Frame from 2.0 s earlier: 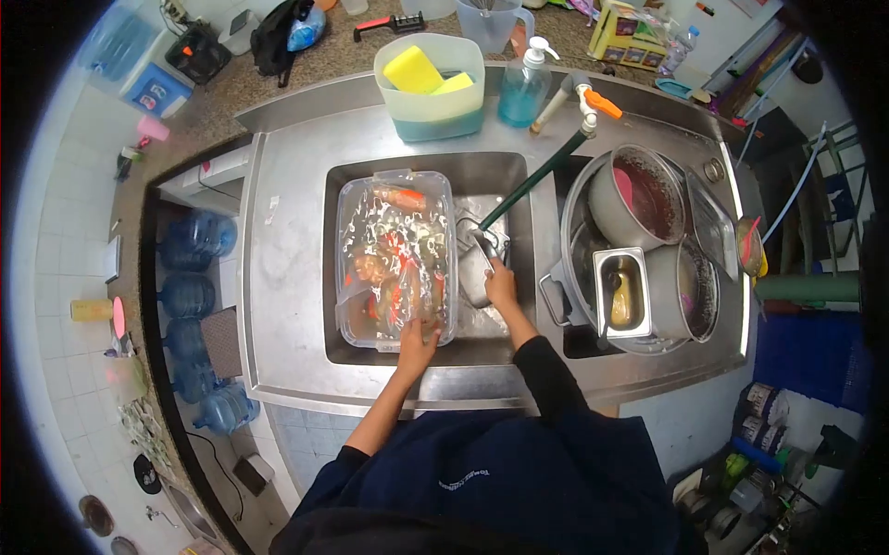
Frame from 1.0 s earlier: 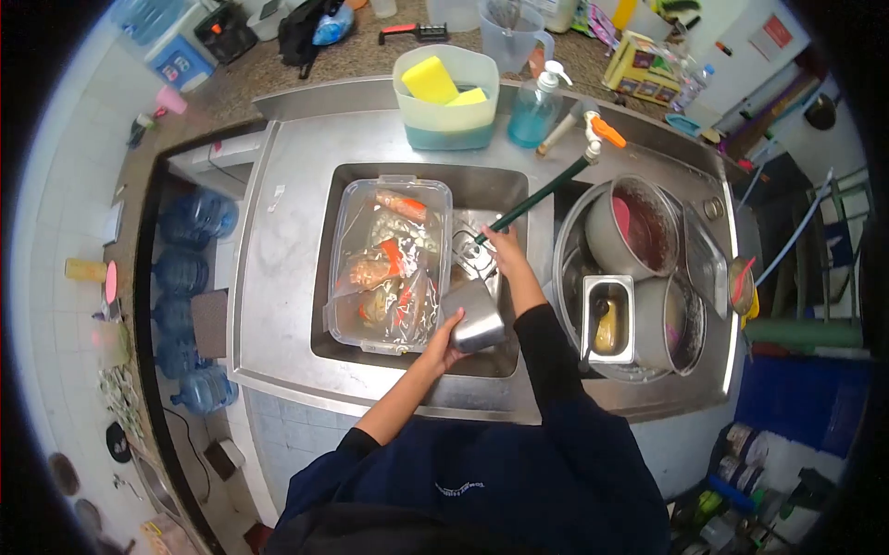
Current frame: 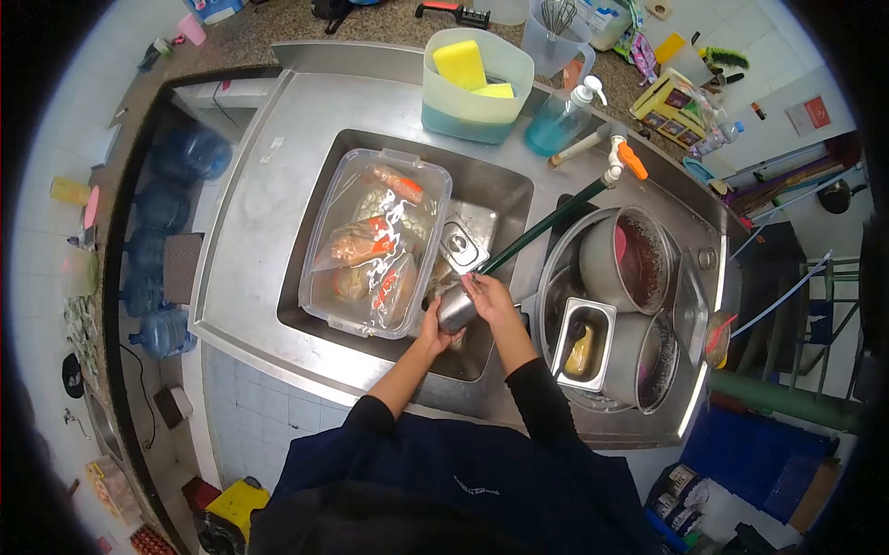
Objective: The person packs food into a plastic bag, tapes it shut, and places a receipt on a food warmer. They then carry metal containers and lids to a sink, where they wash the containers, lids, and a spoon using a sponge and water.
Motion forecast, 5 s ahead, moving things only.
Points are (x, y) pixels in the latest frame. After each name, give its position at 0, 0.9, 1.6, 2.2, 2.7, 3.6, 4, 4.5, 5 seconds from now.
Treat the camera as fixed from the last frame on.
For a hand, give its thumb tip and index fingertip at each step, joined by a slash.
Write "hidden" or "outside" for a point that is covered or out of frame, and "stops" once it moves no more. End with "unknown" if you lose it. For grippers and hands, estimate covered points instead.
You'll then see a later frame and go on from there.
small rectangular steel container: (457, 307) (454, 320) (454, 331) (469, 267) (481, 259) (484, 249) (484, 256) stops
yellow sponge: (460, 64) (460, 64) (447, 66) (501, 273) hidden hidden hidden hidden hidden
green faucet hose: (539, 229) (556, 206) stops
left hand: (438, 295)/(454, 301) (439, 307)/(454, 314) (441, 319)/(451, 323) (441, 258)/(462, 266) (477, 239)/(468, 219) (472, 226)/(472, 227) (470, 248)/(472, 236) (456, 244)/(462, 234) (454, 241)/(461, 230)
right hand: (476, 276)/(475, 276) (465, 98)/(471, 88) (457, 73)/(459, 64) (505, 272)/(506, 250) (455, 280)/(449, 259) (480, 259)/(473, 241) (506, 228)/(488, 231) (499, 241)/(470, 242) (524, 235)/(486, 236)

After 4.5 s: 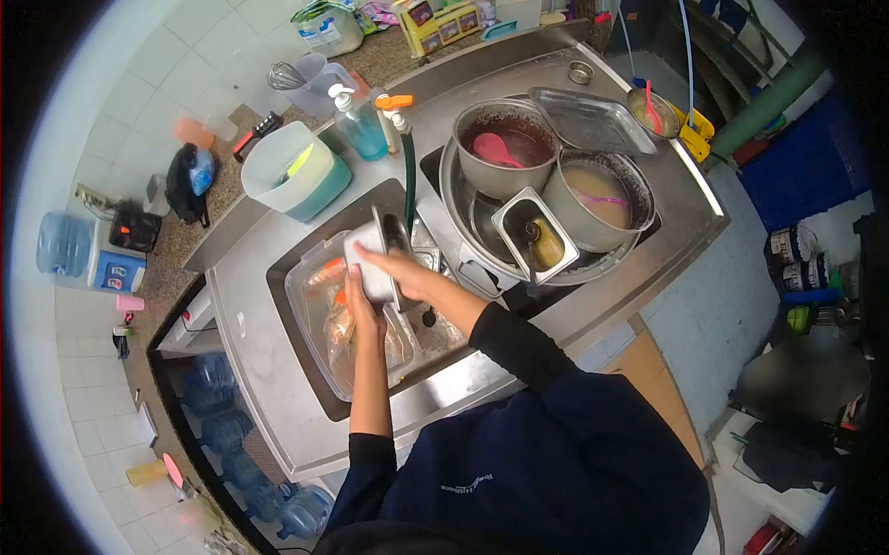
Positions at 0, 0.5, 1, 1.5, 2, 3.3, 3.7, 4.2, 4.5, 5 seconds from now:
small rectangular steel container: (378, 258) (377, 262) (391, 271) (390, 272) (379, 262) (374, 268) (360, 219) (377, 270) (382, 281) (384, 267)
yellow sponge: hidden hidden hidden hidden hidden (385, 275) (384, 269) (383, 263) (370, 226) (392, 236)
left hand: (353, 271)/(359, 261) (347, 271)/(354, 260) (351, 266)/(369, 267) (349, 263)/(363, 264) (317, 273)/(343, 259) (333, 274)/(337, 242) (344, 266)/(330, 237) (341, 294)/(347, 267) (347, 303)/(346, 280) (375, 303)/(365, 282)
right hand: (361, 244)/(361, 261) (352, 229)/(347, 251) (408, 328)/(392, 297) (405, 299)/(399, 294) (391, 283)/(384, 279) (400, 298)/(393, 287) (383, 285)/(366, 272) (404, 284)/(384, 265) (371, 261)/(363, 228) (383, 242)/(380, 234)

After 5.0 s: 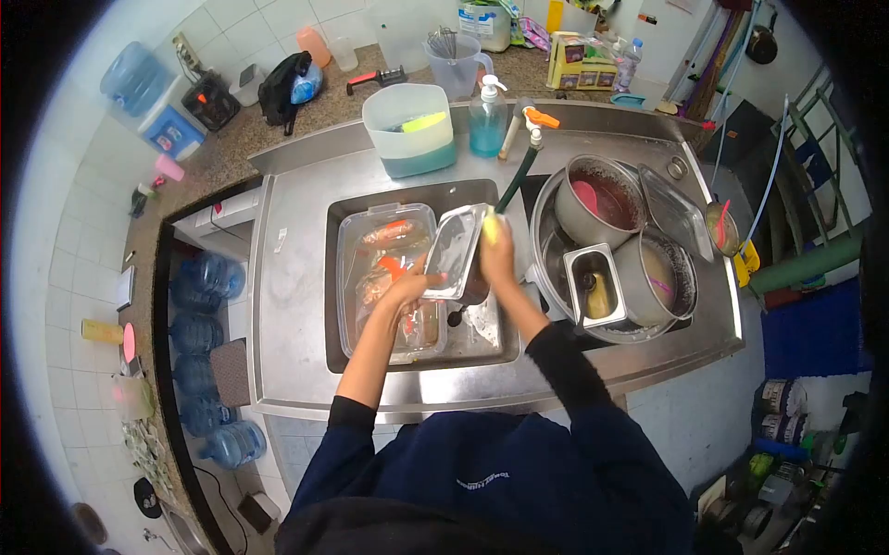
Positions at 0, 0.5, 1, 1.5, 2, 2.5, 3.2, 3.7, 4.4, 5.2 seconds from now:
small rectangular steel container: (457, 253) (472, 266) (463, 277) (470, 280) (481, 316) stops
yellow sponge: (492, 228) (477, 244) (492, 248) (492, 319) (498, 323) (506, 282) (514, 273) (509, 281) (450, 307) (505, 269)
flat steel lid: hidden hidden hidden hidden (464, 267) (464, 267) (449, 268) (466, 282) stops
left hand: (447, 278)/(441, 256) (450, 287)/(458, 282) (452, 300)/(454, 304) (459, 301)/(450, 289) (472, 338)/(461, 324) (477, 275)/(469, 276) (460, 272)/(447, 270) (455, 276)/(444, 275) (437, 290)/(443, 289) (453, 300)/(452, 304)
right hand: (483, 229)/(483, 221) (473, 270)/(470, 255) (489, 235)/(474, 242) (502, 302)/(489, 305) (490, 311)/(493, 320) (501, 271)/(502, 282) (512, 262)/(505, 271) (510, 269)/(505, 269) (460, 316)/(451, 293) (499, 270)/(498, 268)

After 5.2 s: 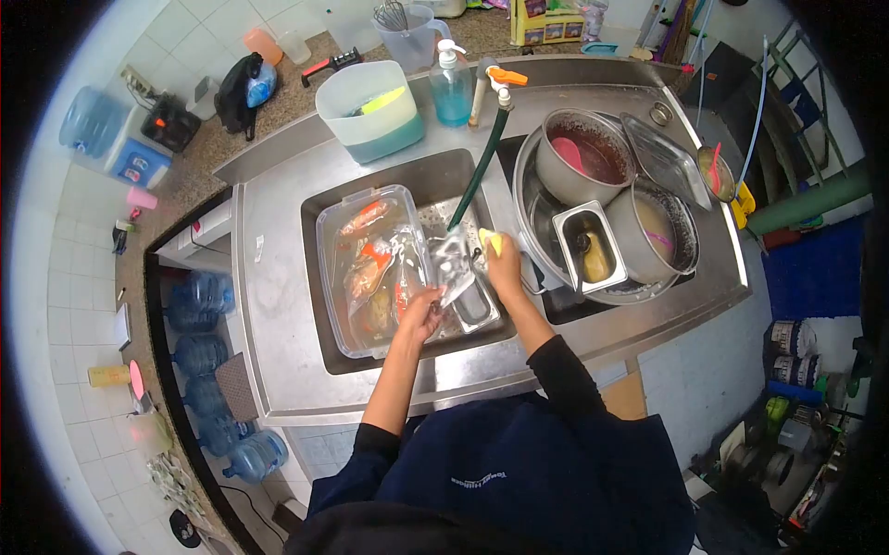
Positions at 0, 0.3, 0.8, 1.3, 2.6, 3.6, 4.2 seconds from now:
yellow sponge: (490, 243) (445, 284) (440, 300) (478, 300) (476, 305) (477, 306) (475, 291)
flat steel lid: (453, 266) (459, 255) (448, 257) (465, 330) hidden hidden (465, 325)
dark long-handled spoon: (472, 257) (472, 257) (472, 257) (472, 257) hidden (471, 229) (435, 230)
left hand: (440, 283)/(440, 287) (457, 279)/(467, 284) (448, 288)/(458, 291) (479, 309)/(483, 309) (476, 245)/(468, 243) (469, 244)/(470, 233) (441, 252)/(442, 247)
right hand: (484, 245)/(483, 243) (451, 288)/(451, 268) (447, 306)/(452, 288) (467, 308)/(483, 299) (470, 303)/(483, 300) (473, 299)/(471, 295) (472, 279)/(474, 280)

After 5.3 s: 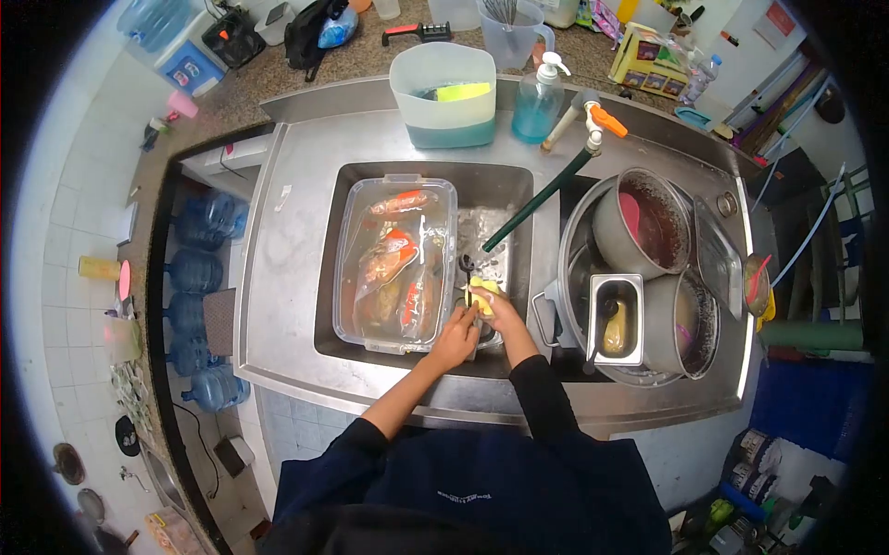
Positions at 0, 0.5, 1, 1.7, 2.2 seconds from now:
yellow sponge: (482, 296) (494, 322) (491, 305) stops
dark long-handled spoon: (468, 282) (462, 310) (460, 357) (477, 320) (463, 358)
left hand: (473, 328)/(475, 304) (471, 298)/(481, 309) (488, 324)/(492, 313) (483, 314)/(481, 311) (479, 327)/(479, 337)
right hand: (471, 289)/(475, 286) (483, 314)/(488, 312) (492, 311)/(492, 304) (502, 312)/(495, 301) (514, 284)/(496, 291)

